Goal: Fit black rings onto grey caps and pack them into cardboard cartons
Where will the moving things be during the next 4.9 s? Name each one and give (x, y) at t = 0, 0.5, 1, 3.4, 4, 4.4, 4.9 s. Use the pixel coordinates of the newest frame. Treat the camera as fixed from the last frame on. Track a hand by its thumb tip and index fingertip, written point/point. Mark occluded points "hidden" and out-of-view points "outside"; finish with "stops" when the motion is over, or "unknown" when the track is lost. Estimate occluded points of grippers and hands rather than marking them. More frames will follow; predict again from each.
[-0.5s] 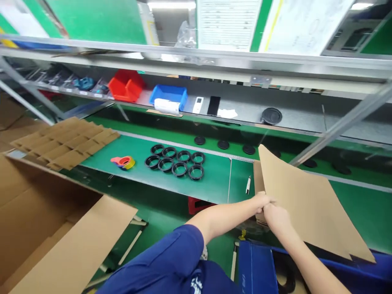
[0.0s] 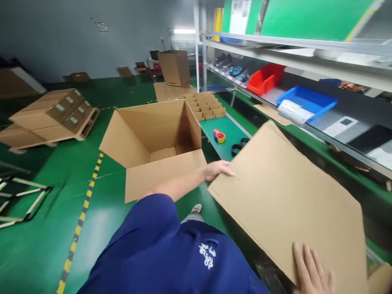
flat cardboard sheet: (291, 208) (63, 116) (163, 146) hidden hidden (166, 149) (166, 149)
cardboard divider grid: (204, 105) (204, 105) (204, 105) (113, 83) (139, 131) (154, 137) (169, 152)

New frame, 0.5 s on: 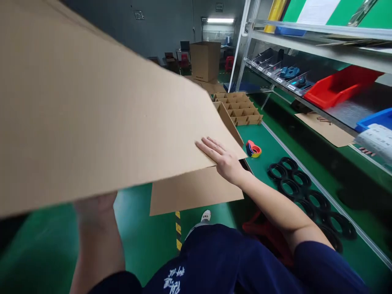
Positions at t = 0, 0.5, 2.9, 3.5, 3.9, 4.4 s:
flat cardboard sheet: (104, 123) (191, 151) hidden hidden (194, 154) (194, 154)
cardboard divider grid: (237, 107) (237, 107) (155, 80) (171, 135) (185, 142) (194, 157)
right hand: (220, 156)/(200, 144) (206, 152)/(199, 150) (209, 139)/(201, 136) (214, 154)/(211, 156) unknown

